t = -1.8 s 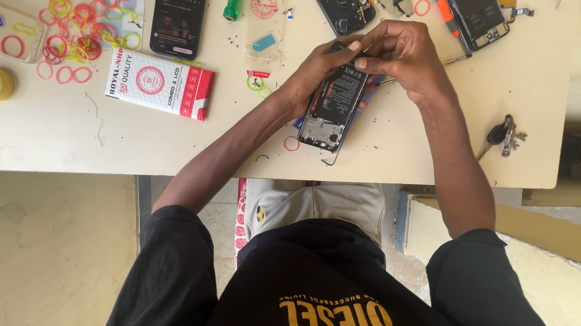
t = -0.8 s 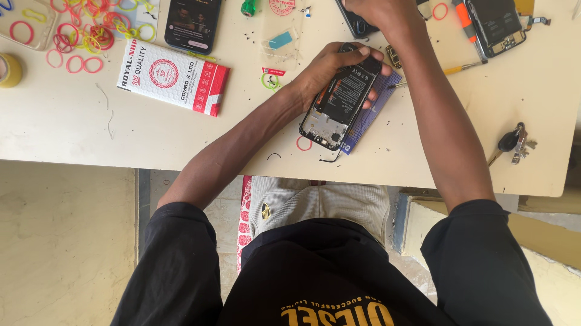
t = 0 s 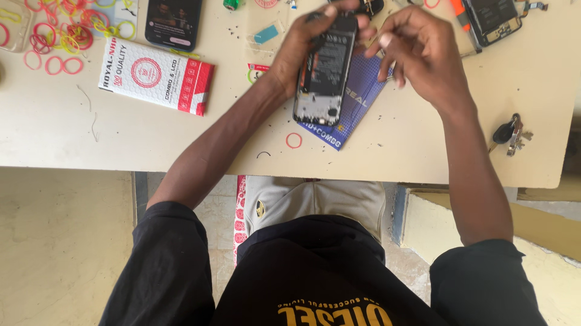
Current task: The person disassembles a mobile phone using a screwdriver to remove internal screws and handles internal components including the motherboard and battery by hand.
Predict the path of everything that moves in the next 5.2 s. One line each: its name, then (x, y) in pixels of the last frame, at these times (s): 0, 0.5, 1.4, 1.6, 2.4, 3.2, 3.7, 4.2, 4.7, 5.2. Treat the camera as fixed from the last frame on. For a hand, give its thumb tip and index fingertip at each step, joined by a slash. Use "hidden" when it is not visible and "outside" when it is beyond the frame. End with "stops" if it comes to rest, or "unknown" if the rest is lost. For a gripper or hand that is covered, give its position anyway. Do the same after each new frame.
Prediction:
opened phone with exposed battery: (325, 69) (318, 49) (283, 46) (306, 54) (340, 87) stops
left hand: (331, 7)/(355, 8) outside/(340, 2) outside outside/(339, 6) (343, 20)/(374, 23) (345, 21)/(373, 23) (348, 22)/(374, 23) (349, 21)/(374, 23) (349, 18)/(375, 24) (359, 31)/(372, 45)
right hand: (385, 33)/(384, 36) (353, 55)/(352, 55) (346, 21)/(347, 27) outside (371, 37)/(376, 41) (369, 41)/(368, 33) (364, 43)/(365, 36) (363, 40)/(364, 36) (365, 41)/(363, 35) (455, 23)/(464, 16)

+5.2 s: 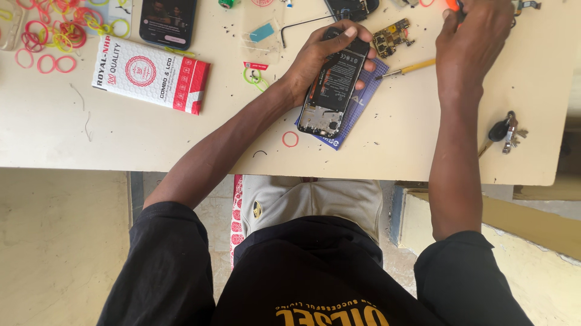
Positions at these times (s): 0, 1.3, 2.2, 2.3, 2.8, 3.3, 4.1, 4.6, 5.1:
orange and gray screwdriver: (453, 5) (420, 20) (409, 27) (407, 28) (407, 24) (408, 23) (409, 20) (413, 20) (400, 45)
left hand: (353, 29)/(367, 42) (352, 51)/(366, 41) (354, 39)/(364, 40) (351, 42)/(365, 38) (351, 45)/(365, 36) (350, 46)/(365, 36) (349, 46)/(366, 36) (351, 47)/(369, 38) (356, 40)/(373, 28)
right hand: (449, 20)/(458, 12) (428, 9)/outside (399, 22)/outside (398, 27)/outside (386, 25)/outside (383, 28)/outside (394, 26)/outside (393, 24)/outside (389, 40)/(416, 17)

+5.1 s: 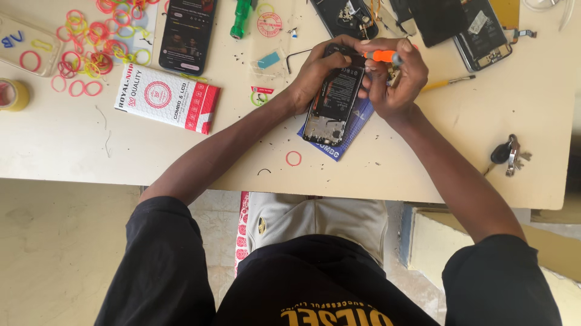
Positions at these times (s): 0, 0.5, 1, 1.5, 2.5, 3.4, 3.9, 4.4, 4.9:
opened phone with exposed battery: (334, 96) (332, 95) (334, 95) (333, 96) (329, 93) (324, 104) (322, 93) stops
orange and gray screwdriver: (381, 56) (394, 44) (394, 40) (396, 44) outside (353, 15) outside (377, 52) (372, 58)
left hand: (346, 57)/(361, 47) (348, 59)/(363, 49) (349, 60)/(364, 50) (349, 59)/(364, 52) (348, 62)/(366, 58) (355, 90)/(374, 98) (341, 79)/(373, 66) (342, 81)/(364, 54) (343, 86)/(362, 55)
right hand: (375, 56)/(394, 34) (382, 53)/(422, 28) (380, 46)/(420, 24) (384, 51)/(419, 29) (422, 0)/outside (341, 27)/(348, 16) (363, 18)/(370, 16) (355, 53)/(359, 49) (352, 56)/(355, 52)

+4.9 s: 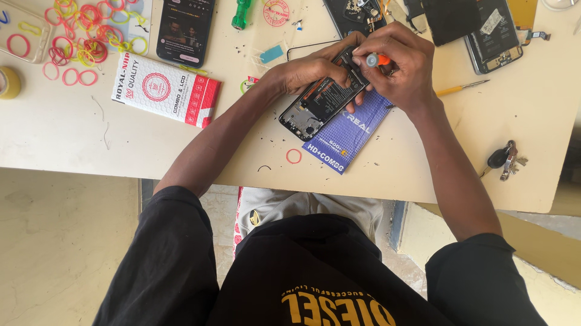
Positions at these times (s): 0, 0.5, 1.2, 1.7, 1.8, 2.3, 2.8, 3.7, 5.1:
orange and gray screwdriver: (379, 60) (388, 54) (432, 24) (398, 48) (397, 48) (393, 49) (388, 53) (368, 56) (375, 45)
left hand: (348, 86)/(368, 56) (348, 84)/(370, 57) (358, 78)/(363, 66) (358, 76)/(370, 65) (358, 76)/(368, 66) (359, 75)/(366, 66) (357, 78)/(377, 57) (355, 77)/(373, 53) (356, 74)/(371, 46)
right hand: (359, 57)/(362, 53) (359, 54)/(364, 51) (410, 25)/(429, 9) (390, 50)/(421, 34) (389, 50)/(420, 34) (385, 52)/(416, 35) (377, 57)/(411, 35) (357, 62)/(376, 44) (367, 53)/(388, 31)

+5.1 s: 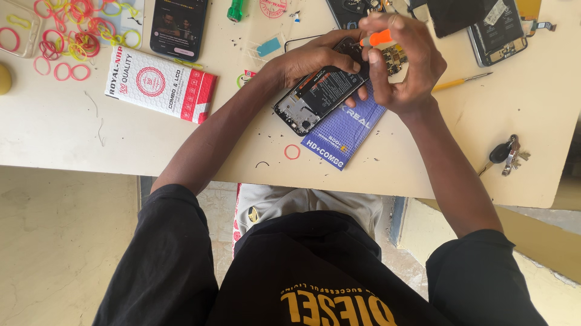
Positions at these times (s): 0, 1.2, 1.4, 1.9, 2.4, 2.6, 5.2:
orange and gray screwdriver: (378, 38) (377, 36) (374, 44) (382, 38) (379, 37) (389, 34) hidden
left hand: (357, 69)/(373, 39) (357, 70)/(374, 40) (359, 70)/(376, 47) (355, 74)/(373, 48) (353, 70)/(370, 48) (353, 51)/(374, 55) (334, 8)/(377, 77)
right hand: (370, 47)/(392, 24) (366, 44)/(391, 19) (363, 44)/(385, 25) (366, 38)/(394, 19) (367, 39)/(392, 16) (377, 39)/(415, 13) unknown

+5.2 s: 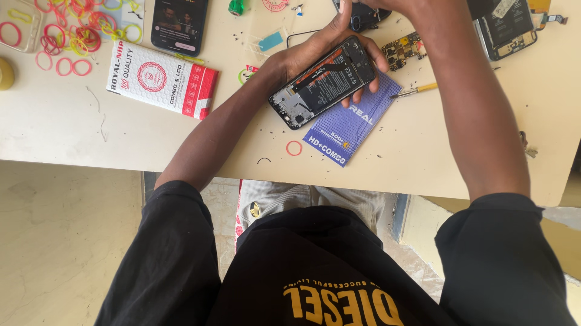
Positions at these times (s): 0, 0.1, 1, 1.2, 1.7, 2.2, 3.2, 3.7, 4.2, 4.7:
orange and gray screwdriver: hidden hidden hidden (395, 31) (388, 41) (384, 46) (405, 13) (416, 24) (405, 30) (396, 39)
left hand: (338, 4)/(381, 75) (338, 6)/(381, 75) (343, 7)/(380, 57) (343, 9)/(375, 48) (337, 10)/(372, 53) (336, 12)/(367, 57) (345, 5)/(369, 46) (357, 11)/(363, 68) stops

